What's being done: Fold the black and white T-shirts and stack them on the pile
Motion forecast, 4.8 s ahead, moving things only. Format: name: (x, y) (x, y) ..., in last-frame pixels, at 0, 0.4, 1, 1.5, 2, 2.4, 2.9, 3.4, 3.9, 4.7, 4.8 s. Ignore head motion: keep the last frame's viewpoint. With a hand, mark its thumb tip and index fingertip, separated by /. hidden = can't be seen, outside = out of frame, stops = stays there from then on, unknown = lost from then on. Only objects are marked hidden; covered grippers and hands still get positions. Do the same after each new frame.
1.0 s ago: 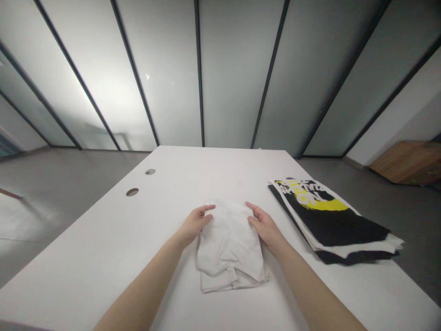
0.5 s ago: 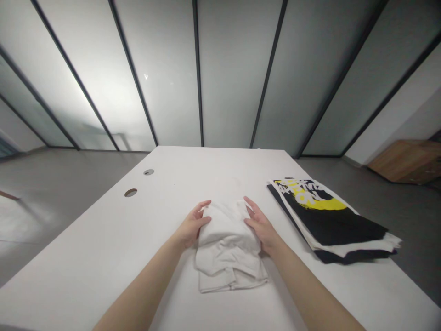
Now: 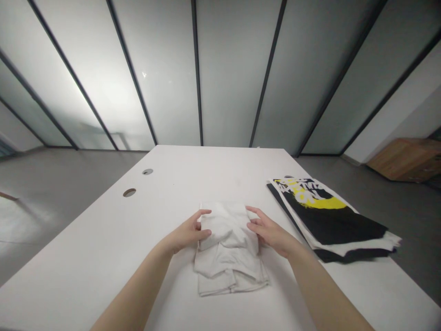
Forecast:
white T-shirt: (229, 245) (228, 244) (228, 251) (227, 226) (224, 219) (224, 220) (225, 220) (224, 220) (224, 220) (224, 249) (226, 259)
left hand: (212, 235)/(211, 215) (211, 233)/(210, 220) (215, 258)/(221, 238) (215, 237)/(212, 219) (214, 230)/(210, 211) (210, 231)/(208, 214) (214, 237)/(210, 211) (200, 228)/(203, 212) (214, 237)/(217, 234) (214, 243)/(221, 233) (220, 250)/(225, 249)
right hand: (246, 225)/(245, 212) (241, 225)/(239, 216) (243, 254)/(232, 241) (242, 239)/(235, 227) unknown

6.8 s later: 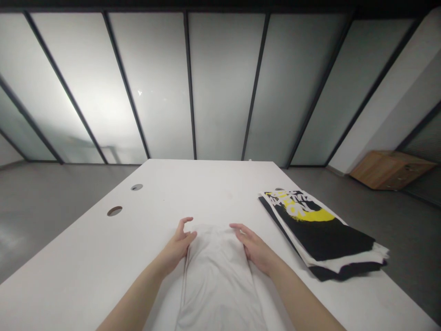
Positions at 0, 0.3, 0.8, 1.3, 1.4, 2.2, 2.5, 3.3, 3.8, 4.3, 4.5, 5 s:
white T-shirt: (217, 276) (219, 282) (215, 271) (213, 266) (211, 266) (221, 254) (215, 244) (219, 287) (217, 292) (217, 295) stops
left hand: (196, 231)/(195, 224) (200, 259)/(203, 251) (194, 234)/(190, 217) (207, 253)/(202, 233) (199, 244)/(193, 229) (220, 264)/(216, 241) (211, 251)/(206, 233) (217, 257)/(214, 244) (206, 245)/(200, 229) (193, 238)/(193, 234) (195, 233)/(190, 231) (198, 234)/(203, 244)
right hand: (236, 231)/(230, 226) (235, 252)/(229, 248) (241, 230)/(242, 212) (219, 262)/(213, 240) (220, 257)/(216, 237) (227, 245)/(225, 229) (216, 256)/(214, 236) (220, 254)/(216, 242) (229, 242)/(230, 227) (235, 238)/(236, 235) (236, 236)/(238, 231) (236, 247)/(240, 250)

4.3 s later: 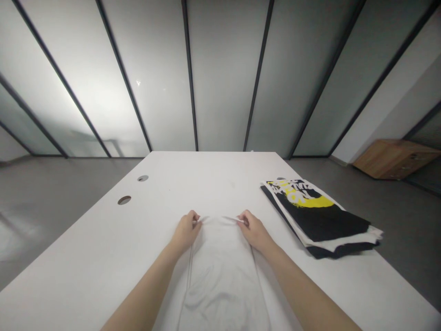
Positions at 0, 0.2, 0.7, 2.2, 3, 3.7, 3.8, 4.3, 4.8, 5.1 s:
white T-shirt: (222, 271) (222, 271) (223, 272) (225, 262) (223, 231) (223, 232) (224, 226) (224, 220) (223, 220) (224, 224)
left hand: (199, 223)/(199, 220) (201, 219)/(196, 217) (203, 219)/(208, 229) (195, 230)/(196, 243) (213, 235)/(210, 221) (211, 241)/(206, 220) (215, 238)/(209, 217) (224, 240)/(224, 232) (228, 254)/(234, 238) (230, 285)/(244, 271)
right hand: (238, 223)/(239, 220) (239, 221)/(241, 217) (239, 230)/(243, 233) unknown

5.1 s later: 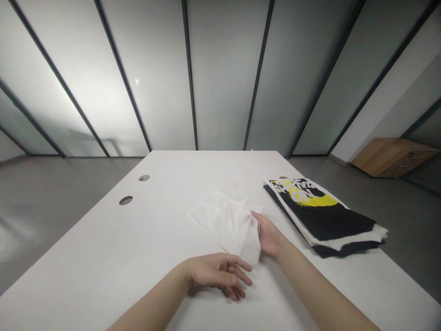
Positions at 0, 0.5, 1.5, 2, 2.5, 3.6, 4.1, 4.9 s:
white T-shirt: (229, 224) (227, 194) (320, 207) stops
left hand: (238, 286)/(250, 272) (235, 276)/(247, 269) (229, 251)/(236, 249) (195, 215)/(195, 205) (203, 225)/(200, 210) (202, 225)/(199, 210) (202, 225)/(200, 211) (204, 243)/(200, 234)
right hand: (244, 216)/(238, 216) (242, 179)/(232, 179) unknown

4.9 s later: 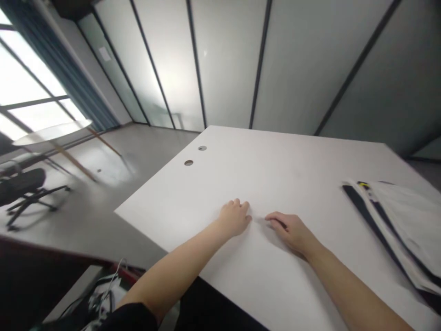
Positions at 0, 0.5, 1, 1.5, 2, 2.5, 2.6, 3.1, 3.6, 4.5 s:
left hand: (248, 217)/(245, 209) (121, 246)/(122, 252) outside outside outside outside outside outside outside outside
right hand: (271, 222)/(264, 223) (257, 248)/(250, 246) (207, 330)/(202, 327) outside outside (168, 322)/(168, 321) (170, 320)/(169, 319) (171, 321)/(171, 318) stops

